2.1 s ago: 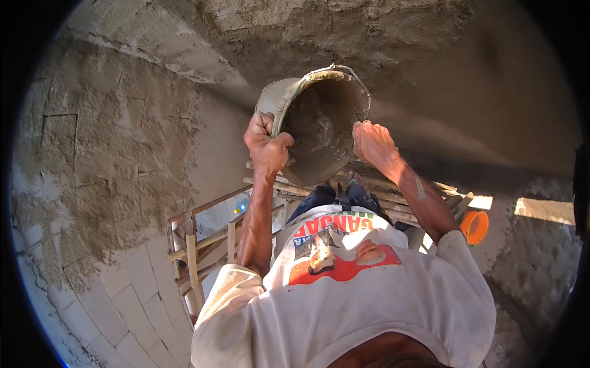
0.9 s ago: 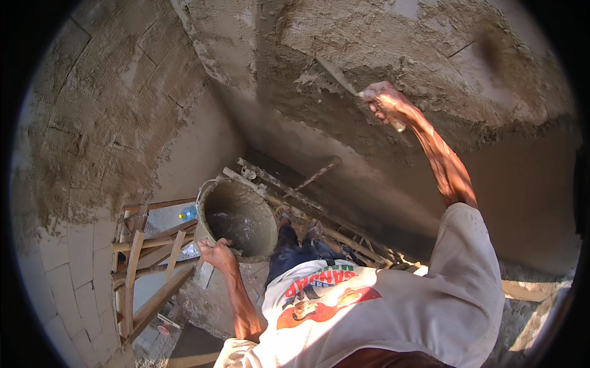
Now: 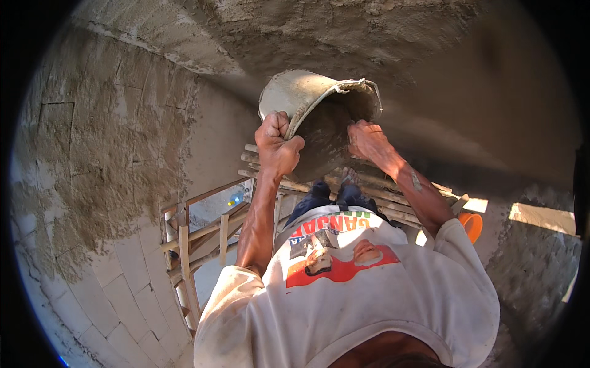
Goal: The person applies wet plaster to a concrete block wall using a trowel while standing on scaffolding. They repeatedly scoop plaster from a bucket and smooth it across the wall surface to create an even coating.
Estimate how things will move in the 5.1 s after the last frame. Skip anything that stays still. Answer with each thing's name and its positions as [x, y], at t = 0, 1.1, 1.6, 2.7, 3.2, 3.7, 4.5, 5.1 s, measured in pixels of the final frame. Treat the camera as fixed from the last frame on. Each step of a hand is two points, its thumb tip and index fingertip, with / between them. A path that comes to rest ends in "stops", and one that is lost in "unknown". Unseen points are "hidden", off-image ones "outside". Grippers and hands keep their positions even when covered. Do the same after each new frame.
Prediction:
pale plaster-coated bucket: [318, 121] [241, 177] [248, 183] [300, 101] [303, 120] [278, 129] [255, 200] [316, 119]
pointed trowel with wooden handle: [347, 121] [242, 117] [282, 44] [312, 112] [309, 139] [286, 146] outside [324, 98]
left hand: [296, 140]/[278, 136] [239, 205]/[229, 212] [242, 205]/[231, 210] [264, 121]/[242, 124] [279, 149]/[254, 151] [261, 158]/[244, 165] [251, 225]/[241, 232] [275, 134]/[260, 131]
right hand: [355, 143]/[355, 137] [271, 108]/[282, 109] [311, 68]/[314, 68] [334, 138]/[331, 128] [335, 151]/[331, 143] [312, 158]/[319, 145] outside [341, 130]/[340, 119]

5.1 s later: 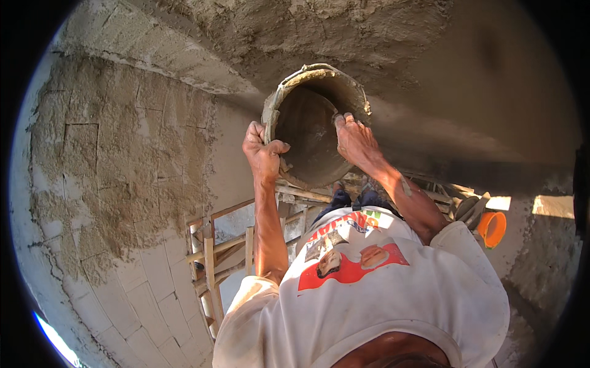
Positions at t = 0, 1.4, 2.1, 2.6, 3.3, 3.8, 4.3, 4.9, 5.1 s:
pale plaster-coated bucket: [316, 126] [318, 130] [322, 125] [341, 132] [308, 111] [228, 122] [242, 120] [276, 114] [279, 114]
pointed trowel with wooden handle: [326, 106] [346, 120] [359, 134] [319, 135] [319, 118] [411, 187] [232, 73] [282, 108] [318, 113]
left hand: [281, 143]/[265, 141] [273, 121]/[263, 115] [286, 115]/[274, 107] [289, 127]/[275, 110] [276, 111]/[267, 102] [210, 127]/[206, 119] [221, 123]/[214, 116] [249, 97]/[240, 84] [251, 98]/[242, 87]
right hand: [345, 135]/[344, 125] [334, 153]/[339, 145] [341, 169]/[351, 161] [314, 160]/[315, 166] [306, 154]/[303, 147] [368, 130]/[391, 149] [221, 112]/[235, 96] [279, 142]/[286, 133] [299, 145]/[308, 138]

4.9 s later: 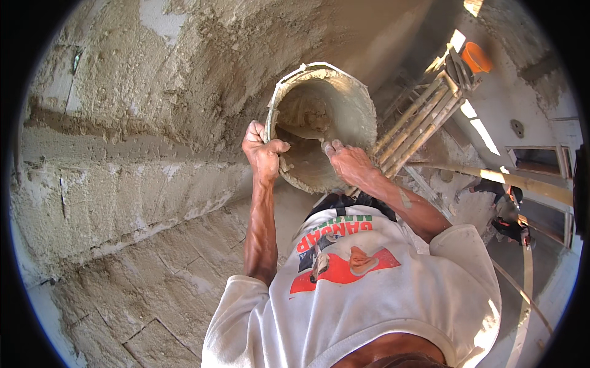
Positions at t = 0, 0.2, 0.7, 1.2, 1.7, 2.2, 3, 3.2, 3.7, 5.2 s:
pale plaster-coated bucket: [322, 129] [325, 126] [325, 114] [320, 114] [334, 115] [332, 108] [263, 198] [273, 190] [297, 157] hidden
pointed trowel with wooden handle: [309, 132] [338, 104] [327, 121] [333, 115] [336, 138] [314, 133] [438, 36] [251, 99] [400, 161] [424, 187]
left hand: [283, 143]/[265, 140] [287, 141]/[270, 138] [295, 131]/[276, 132] [295, 136]/[275, 140] [308, 156]/[286, 154] [298, 129]/[278, 131] [255, 207]/[248, 207] [263, 205]/[257, 205] [284, 168]/[282, 167] [330, 153]/[327, 151]
right hand: [338, 157]/[334, 146] [355, 140]/[353, 130] [351, 154]/[349, 148] [353, 145]/[352, 135] [349, 161]/[349, 151] [335, 157]/[324, 157] [364, 42]/[383, 33] [275, 150]/[273, 123] [400, 190]/[400, 191] [415, 206]/[413, 208]

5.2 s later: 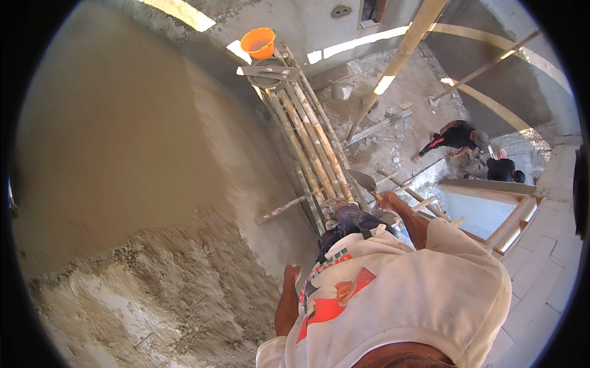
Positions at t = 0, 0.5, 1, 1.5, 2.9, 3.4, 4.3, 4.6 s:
pointed trowel with wooden handle: [365, 183] [351, 188] [382, 202] [376, 203] [328, 109] [342, 106] [260, 73] [271, 52]
long flat plastering float: [268, 72] [268, 72] [268, 72] [268, 72] [268, 72] [268, 72] [257, 74] [267, 68]
left hand: [301, 265]/[299, 265] [316, 284]/[317, 284] [300, 253]/[298, 254] [323, 245]/[323, 248] [299, 207]/[302, 211] [298, 206]/[301, 206] [263, 102]/[265, 106] [259, 87]/[261, 92]
right hand: [378, 202]/[380, 203] [368, 203]/[371, 202] [388, 222]/[387, 223] [388, 220]/[389, 221] [344, 126]/[348, 124] [352, 124]/[352, 126] [268, 76]/[267, 71] [278, 65]/[280, 61]

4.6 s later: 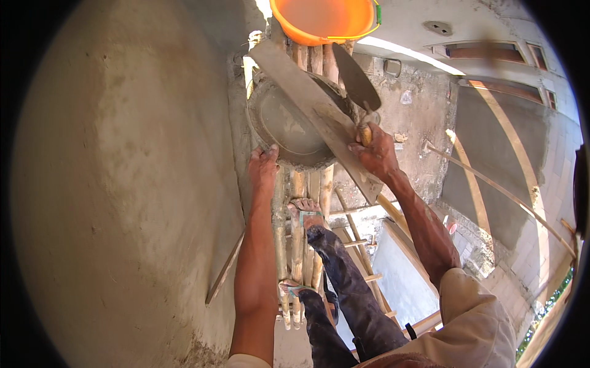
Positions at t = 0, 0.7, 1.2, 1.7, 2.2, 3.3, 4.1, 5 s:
pointed trowel with wooden handle: [359, 87] outside [383, 63] [340, 181] [337, 168] [333, 258] [325, 303] [319, 290]
dark bucket full of plaster: [301, 120] [293, 120] [296, 125] [280, 147] [288, 133] [288, 239] [295, 298] [295, 308]
long flat plastering float: [318, 115] [320, 20] [326, 108] stops
left hand: [273, 146]/[269, 150] [267, 149]/[263, 157] [277, 157]/[273, 160] [284, 182]/[285, 183] [266, 309]/[263, 306] [299, 364]/[297, 360] [294, 365]/[293, 362] [306, 362]/[298, 359]
right hand: [354, 147]/[362, 135] [333, 14]/[339, 4] [360, 110]/[370, 99] [318, 178]/[315, 179] [315, 159]/[307, 160] [313, 251]/[310, 248] [311, 300]/[309, 297] [333, 299]/[332, 293]

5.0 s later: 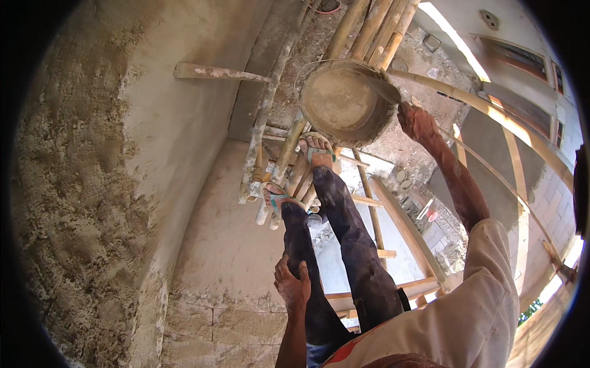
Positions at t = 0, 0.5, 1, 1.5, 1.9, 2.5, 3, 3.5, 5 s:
pointed trowel with wooden handle: [387, 94] [353, 109] [349, 120] [366, 149] hidden [134, 320] [383, 158] [357, 99] hidden
left hand: [304, 265]/[286, 257] [305, 266]/[288, 261] [301, 260]/[283, 255] [278, 275]/[260, 265] [237, 300]/[227, 289] [237, 330]/[240, 332] [292, 313]/[266, 298] [308, 327]/[274, 298] [259, 323]/[253, 316]
right hand: [402, 115]/[403, 105] [350, 114]/[350, 111] [350, 128]/[349, 122] [368, 156]/[365, 152] unknown

